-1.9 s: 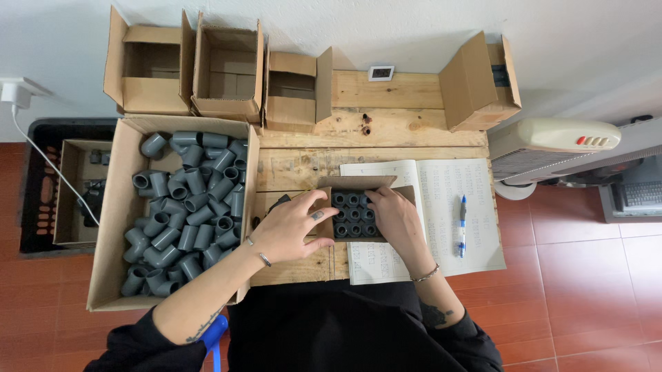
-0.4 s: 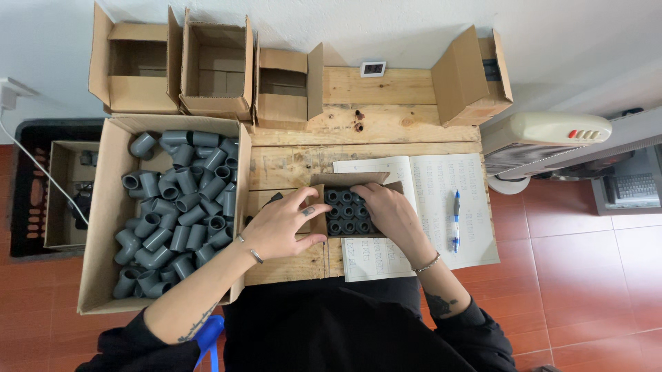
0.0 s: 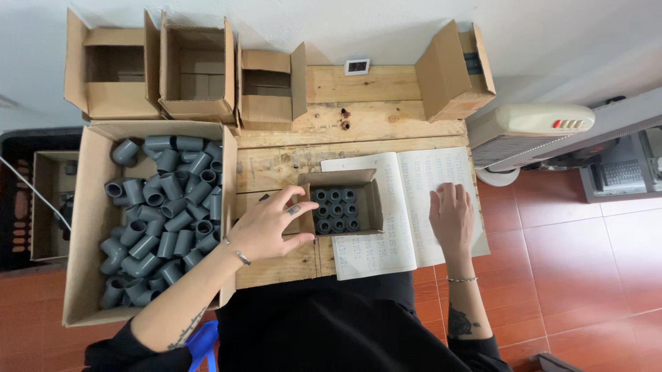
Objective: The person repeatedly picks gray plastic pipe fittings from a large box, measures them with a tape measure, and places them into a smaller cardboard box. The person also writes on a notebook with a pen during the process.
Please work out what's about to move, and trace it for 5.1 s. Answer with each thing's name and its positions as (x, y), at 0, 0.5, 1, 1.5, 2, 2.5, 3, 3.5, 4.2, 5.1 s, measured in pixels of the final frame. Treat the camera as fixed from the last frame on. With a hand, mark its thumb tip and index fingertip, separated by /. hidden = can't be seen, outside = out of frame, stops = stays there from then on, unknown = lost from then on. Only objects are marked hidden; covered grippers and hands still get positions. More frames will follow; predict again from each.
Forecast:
blue and white pen: (463, 217) (487, 220) (509, 241) (504, 250) (507, 252) (445, 211) (439, 208) stops
left hand: (315, 238)/(314, 207) (312, 238)/(317, 206) (313, 238)/(319, 207) (313, 238)/(319, 208) (313, 239)/(319, 209) (313, 240)/(317, 211) (313, 241)/(318, 211) (310, 238)/(305, 211) (158, 246)/(155, 249) (141, 284)/(138, 281)
right hand: (434, 192)/(439, 193) (491, 216)/(495, 201) (489, 230)/(486, 236) (489, 230)/(482, 242) (493, 233)/(485, 244) (455, 201)/(447, 193) (459, 200)/(452, 189) (340, 218)/(331, 216) stops

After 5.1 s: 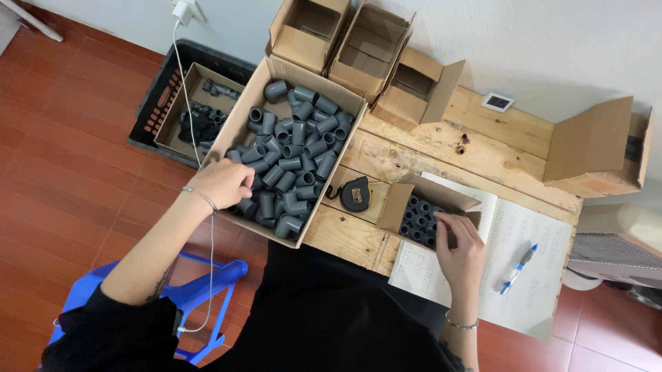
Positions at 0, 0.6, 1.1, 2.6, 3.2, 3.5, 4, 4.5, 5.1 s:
black and yellow tape measure: (355, 194) (355, 194) (355, 194) (363, 197) (373, 176) (395, 207) (385, 224) (385, 224) (389, 216)
gray plastic pipe fitting: hidden hidden (236, 156) (430, 205) (458, 205) (462, 202) (466, 204) (464, 204) (464, 198)
left hand: (247, 195)/(246, 191) (234, 181)/(232, 184) (250, 197)/(236, 185) (383, 211)/(387, 181) (390, 197)/(390, 165) (414, 229)/(429, 200) (399, 242)/(421, 215) (399, 242)/(422, 216) (405, 239)/(429, 206)
right hand: (441, 221)/(434, 214) (441, 222)/(433, 214) (439, 221)/(432, 214) (423, 216)/(435, 194) (447, 207)/(459, 188) (448, 206)/(466, 192) (451, 207)/(471, 195) (450, 208)/(468, 197) (454, 204)/(472, 186)

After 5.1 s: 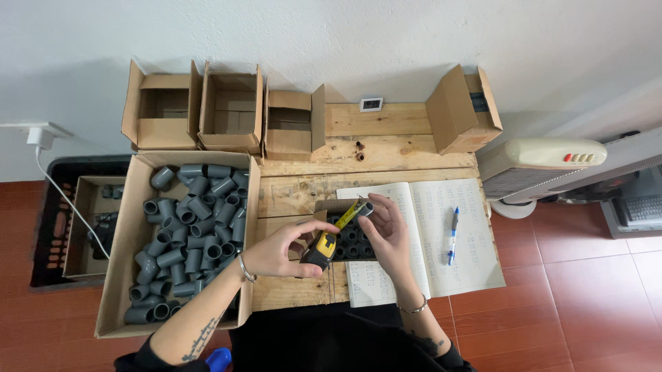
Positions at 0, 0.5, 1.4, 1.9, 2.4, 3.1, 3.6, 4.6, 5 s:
right hand: (358, 219)/(367, 196) (363, 213)/(360, 197) (365, 213)/(361, 197) (375, 208)/(363, 197) (375, 211)/(362, 200) (376, 211)/(363, 200) (368, 210)/(373, 194) (354, 214)/(366, 199) (354, 214)/(366, 199)

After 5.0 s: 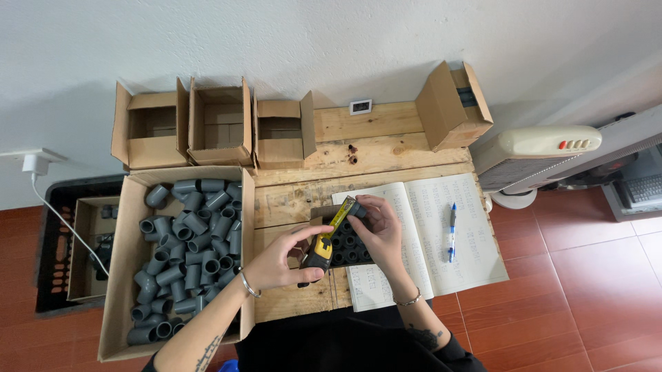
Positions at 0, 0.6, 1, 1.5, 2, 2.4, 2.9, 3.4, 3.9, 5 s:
black and yellow tape measure: (318, 253) (316, 254) (312, 248) (313, 248) (313, 249) (308, 244) (285, 246) (281, 244) stops
gray plastic pipe fitting: (357, 210) (359, 209) (357, 209) (359, 209) (359, 210) (360, 206) (360, 207) (365, 212) (378, 239) hidden
left hand: (325, 277)/(331, 229) (322, 280)/(332, 232) (321, 271)/(327, 225) (321, 270)/(329, 225) (323, 271)/(327, 225) (314, 263)/(323, 215) (286, 259)/(284, 231) (329, 251)/(325, 229) (330, 268)/(320, 244) (369, 259)/(363, 258)
right hand: (347, 218)/(359, 202) (352, 218)/(357, 193) (346, 218)/(359, 197) (347, 216)/(359, 198) (346, 218)/(358, 199) (354, 213)/(363, 198) (355, 214)/(359, 196) (367, 215)/(365, 202) (380, 246)/(378, 235) (385, 255)/(386, 247)

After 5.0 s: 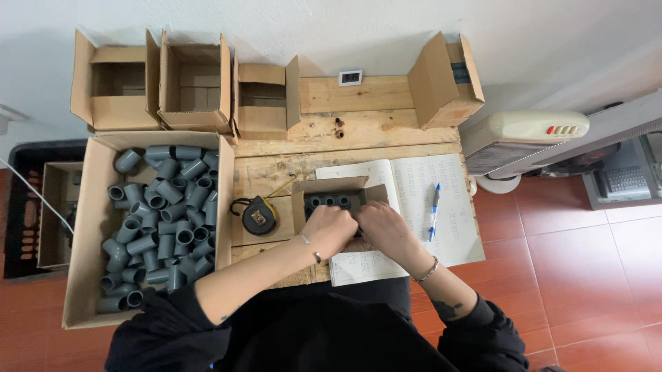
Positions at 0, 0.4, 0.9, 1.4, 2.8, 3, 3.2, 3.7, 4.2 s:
blue and white pen: (433, 212) (433, 212) (433, 212) (439, 197) (498, 247) (498, 247) (506, 249) (433, 214) (433, 217)
left hand: (349, 236)/(343, 234) (345, 233)/(343, 236) (348, 233)/(341, 235) (335, 216)/(331, 214) (330, 211)/(335, 212) stops
right hand: (366, 232)/(367, 224) (368, 233)/(371, 226) (366, 230)/(370, 227) (433, 201)/(440, 197) (480, 229)/(475, 242) (482, 230)/(476, 242) (492, 230)/(482, 242) (445, 205)/(437, 198) (447, 210)/(438, 202)

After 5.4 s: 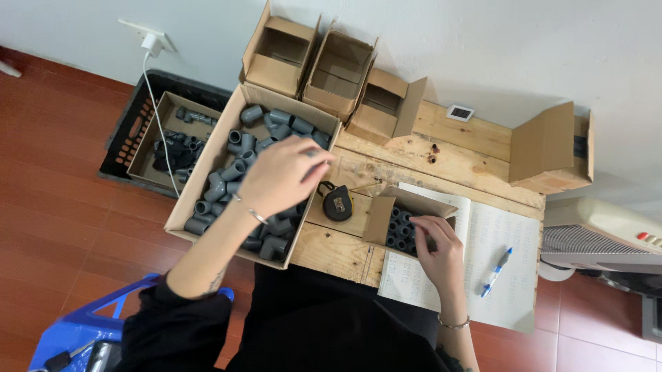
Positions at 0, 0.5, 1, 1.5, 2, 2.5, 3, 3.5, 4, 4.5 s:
black and yellow tape measure: (337, 204) (337, 204) (337, 204) (337, 204) (337, 204) (346, 201) (356, 199) (400, 228) (396, 235) (395, 234)
gray plastic pipe fitting: hidden hidden hidden hidden (274, 186) (405, 212) (431, 203) (442, 201) stops
left hand: (325, 167)/(327, 164) (267, 230)/(274, 218) (246, 212)/(248, 210) (275, 227)/(266, 218) (276, 198)/(269, 181) (377, 224)/(384, 191) (355, 214)/(355, 186) (399, 253)/(418, 213) (393, 259)/(417, 222) (391, 258)/(414, 221)
right hand: (418, 226)/(409, 222) (419, 224)/(410, 219) (421, 224)/(412, 220) (421, 224)/(412, 220) (414, 225)/(406, 221) (398, 215)/(402, 200) (424, 210)/(435, 196) (432, 206)/(450, 195) stops

